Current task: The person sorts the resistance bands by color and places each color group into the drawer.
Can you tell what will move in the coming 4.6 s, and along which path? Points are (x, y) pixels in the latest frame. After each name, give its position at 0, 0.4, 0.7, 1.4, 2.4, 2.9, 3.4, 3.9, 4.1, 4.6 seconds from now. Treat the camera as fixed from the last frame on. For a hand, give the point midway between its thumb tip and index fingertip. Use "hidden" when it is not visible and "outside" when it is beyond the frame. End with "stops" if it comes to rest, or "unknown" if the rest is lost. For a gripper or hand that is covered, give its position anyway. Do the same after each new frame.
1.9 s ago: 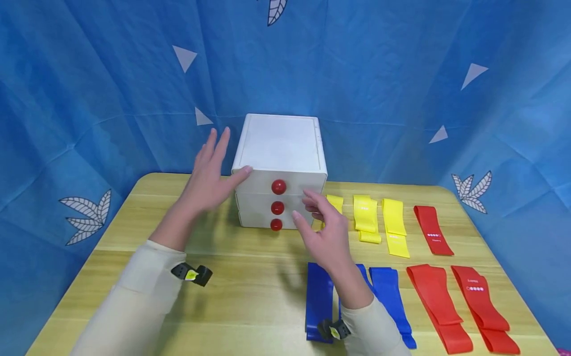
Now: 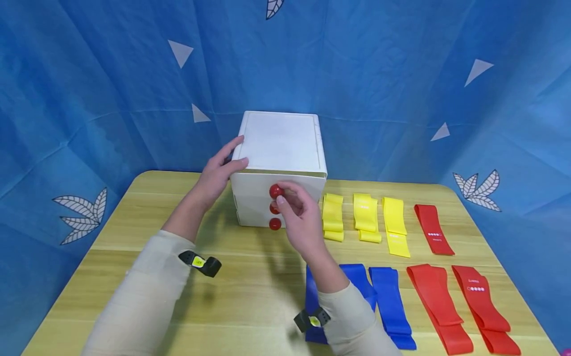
white plastic drawer with red knob: (277, 187) (276, 191) (275, 198) (274, 213) (274, 240) stops
right hand: (280, 190) (279, 196) (278, 203) (278, 218) (279, 248) (285, 255) (312, 269) (322, 265) stops

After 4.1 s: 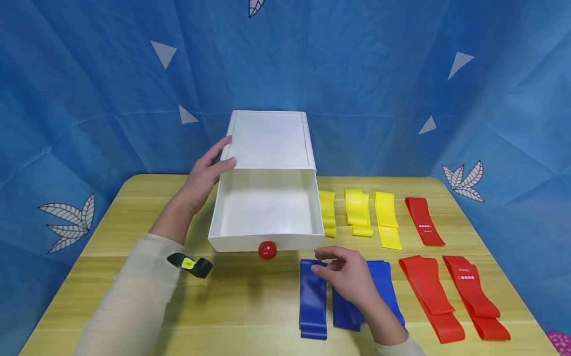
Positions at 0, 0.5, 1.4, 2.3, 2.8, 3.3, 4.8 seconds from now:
blue resistance band: (313, 300) (313, 300) (314, 299) (323, 280) (334, 251) (348, 222) (259, 189)
right hand: (316, 259) (315, 262) (319, 267) (335, 258) (347, 237) (367, 206) (276, 163)

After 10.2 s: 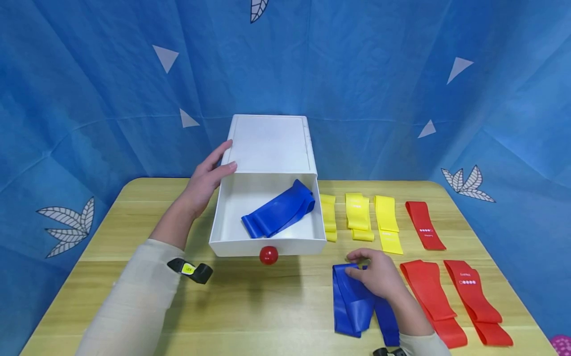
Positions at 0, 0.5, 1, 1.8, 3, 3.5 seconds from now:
blue resistance band: (352, 301) (352, 301) (352, 289) (358, 255) (357, 190) (331, 180)
right hand: (348, 263) (347, 268) (352, 261) (364, 238) (374, 170) (349, 151)

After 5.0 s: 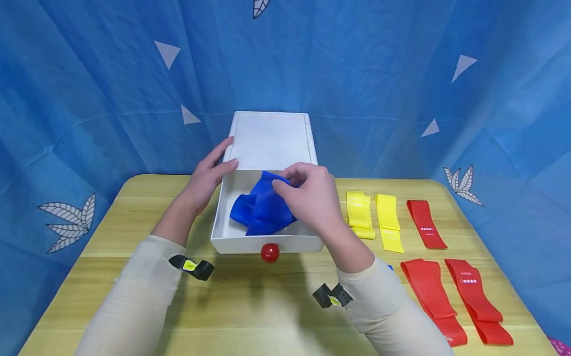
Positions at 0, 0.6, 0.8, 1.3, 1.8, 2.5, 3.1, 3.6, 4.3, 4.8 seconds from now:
blue resistance band: (266, 204) (284, 201) (286, 204) (292, 207) (292, 212) stops
blue resistance band: (390, 267) (390, 267) (390, 267) (390, 267) (390, 267) (390, 267) (390, 267) (390, 267) (387, 304) (386, 297)
right hand: (279, 180) (298, 182) (303, 182) (316, 179) (343, 190) (363, 225) (365, 251) (369, 260) (374, 267) (376, 262)

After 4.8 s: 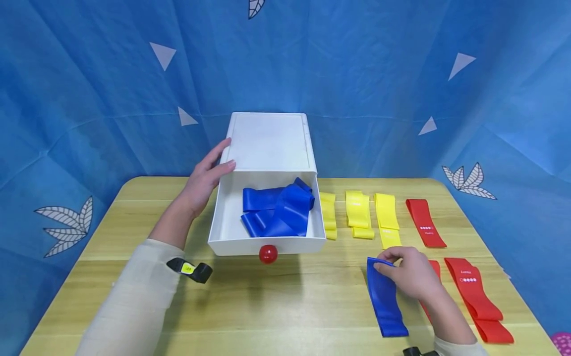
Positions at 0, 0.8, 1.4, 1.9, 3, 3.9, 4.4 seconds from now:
blue resistance band: (385, 297) (376, 258) (371, 220) (359, 187) (283, 171) (246, 207) (262, 206)
right hand: (377, 263) (382, 235) (385, 202) (376, 169) (292, 147) (264, 182) (288, 183)

